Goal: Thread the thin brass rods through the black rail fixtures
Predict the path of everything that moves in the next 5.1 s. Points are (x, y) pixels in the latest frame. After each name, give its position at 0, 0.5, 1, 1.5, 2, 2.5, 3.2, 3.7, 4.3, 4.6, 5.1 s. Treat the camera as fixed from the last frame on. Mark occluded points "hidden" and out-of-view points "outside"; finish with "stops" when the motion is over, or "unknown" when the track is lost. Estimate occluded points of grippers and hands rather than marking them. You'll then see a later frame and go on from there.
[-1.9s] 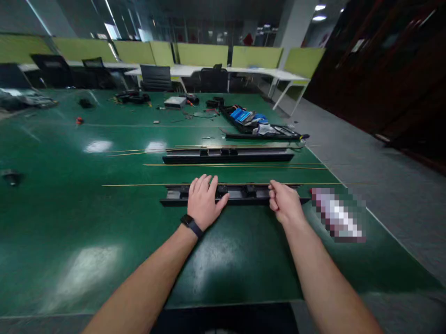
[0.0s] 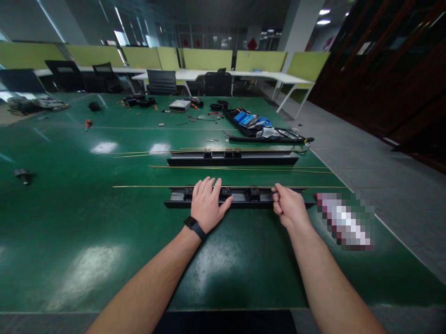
thin brass rod: (235, 186) (235, 186) (236, 186) (239, 187) (241, 186) (243, 186) (244, 187) (243, 186) (244, 187) stops

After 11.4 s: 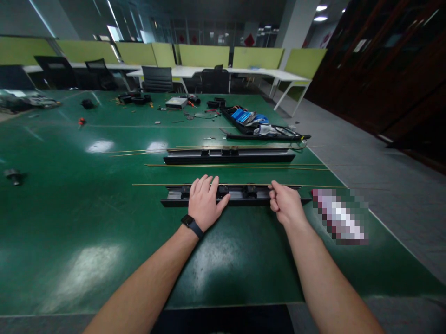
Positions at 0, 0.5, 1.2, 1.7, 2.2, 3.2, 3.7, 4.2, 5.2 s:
thin brass rod: (252, 185) (253, 186) (254, 186) (255, 185) (257, 185) (258, 185) (260, 184) (261, 183) (264, 183)

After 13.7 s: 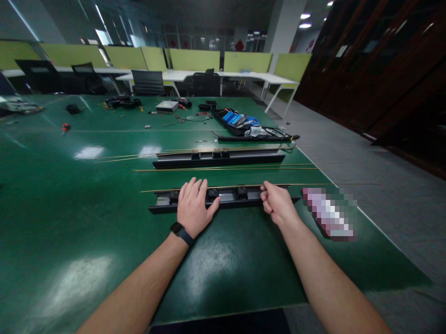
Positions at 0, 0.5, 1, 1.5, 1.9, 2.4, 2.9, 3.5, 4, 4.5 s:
thin brass rod: (258, 186) (259, 186) (261, 185) (262, 186) (263, 185) (265, 186) (267, 185) (270, 185) stops

